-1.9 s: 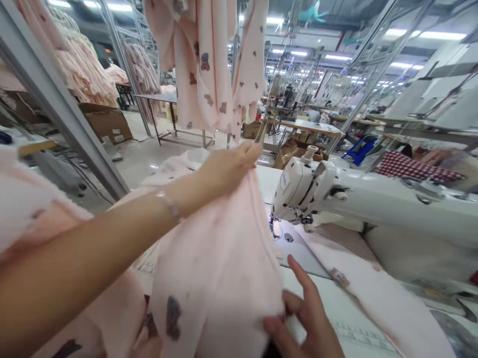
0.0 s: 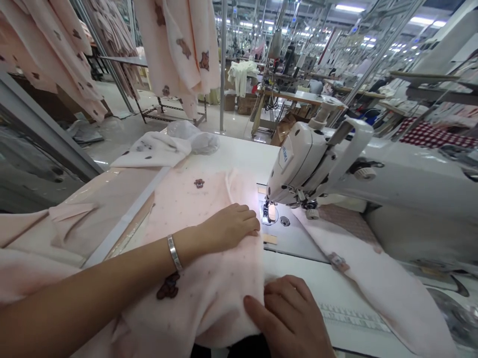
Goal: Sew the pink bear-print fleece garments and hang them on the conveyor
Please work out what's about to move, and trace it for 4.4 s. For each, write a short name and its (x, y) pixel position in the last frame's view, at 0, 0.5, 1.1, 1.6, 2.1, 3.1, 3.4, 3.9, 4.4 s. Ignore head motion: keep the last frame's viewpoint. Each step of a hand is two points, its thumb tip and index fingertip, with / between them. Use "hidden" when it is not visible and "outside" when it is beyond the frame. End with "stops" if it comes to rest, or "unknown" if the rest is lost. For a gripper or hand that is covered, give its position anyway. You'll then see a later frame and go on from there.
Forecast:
pink bear-print fleece garment: (209, 273) (212, 270) (206, 270) (209, 265) (211, 252) (216, 236) (212, 236) (206, 205) (172, 233)
left hand: (258, 231)/(254, 233) (257, 224)/(254, 228) (257, 235)/(259, 237) (260, 235)/(263, 228) (265, 229)/(266, 219) (266, 212)/(260, 214) (264, 213)/(259, 213) (260, 213)/(258, 196) (228, 247)/(236, 221)
right hand: (262, 308)/(247, 300) (262, 299)/(248, 288) (263, 293)/(251, 291) (271, 270)/(256, 271) (271, 261)/(258, 257) (271, 227)/(267, 229) (270, 228)/(266, 228) (255, 229)/(244, 221) (200, 189)/(203, 172)

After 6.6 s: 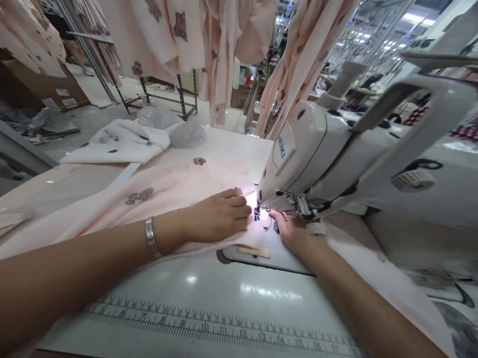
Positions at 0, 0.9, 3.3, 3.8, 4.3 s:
pink bear-print fleece garment: (172, 194) (171, 241) (100, 273) (113, 277) (131, 283)
left hand: (248, 225)/(250, 225) (245, 266)/(255, 241) unknown

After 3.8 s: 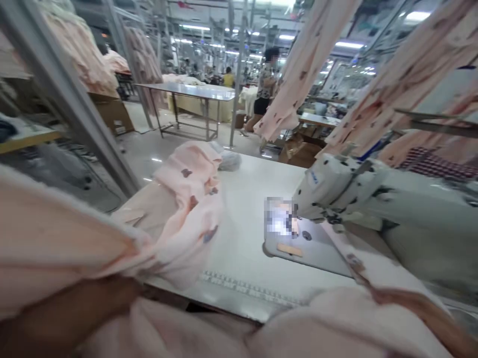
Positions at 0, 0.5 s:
pink bear-print fleece garment: (202, 254) (224, 254)

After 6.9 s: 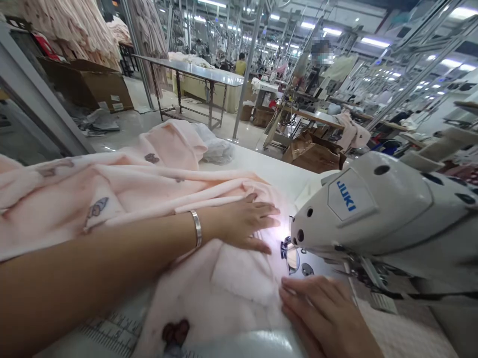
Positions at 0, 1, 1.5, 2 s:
pink bear-print fleece garment: (194, 204) (187, 269) (161, 268) (162, 256)
left hand: (271, 253)/(280, 226) (281, 225)/(276, 226) outside (188, 331)/outside

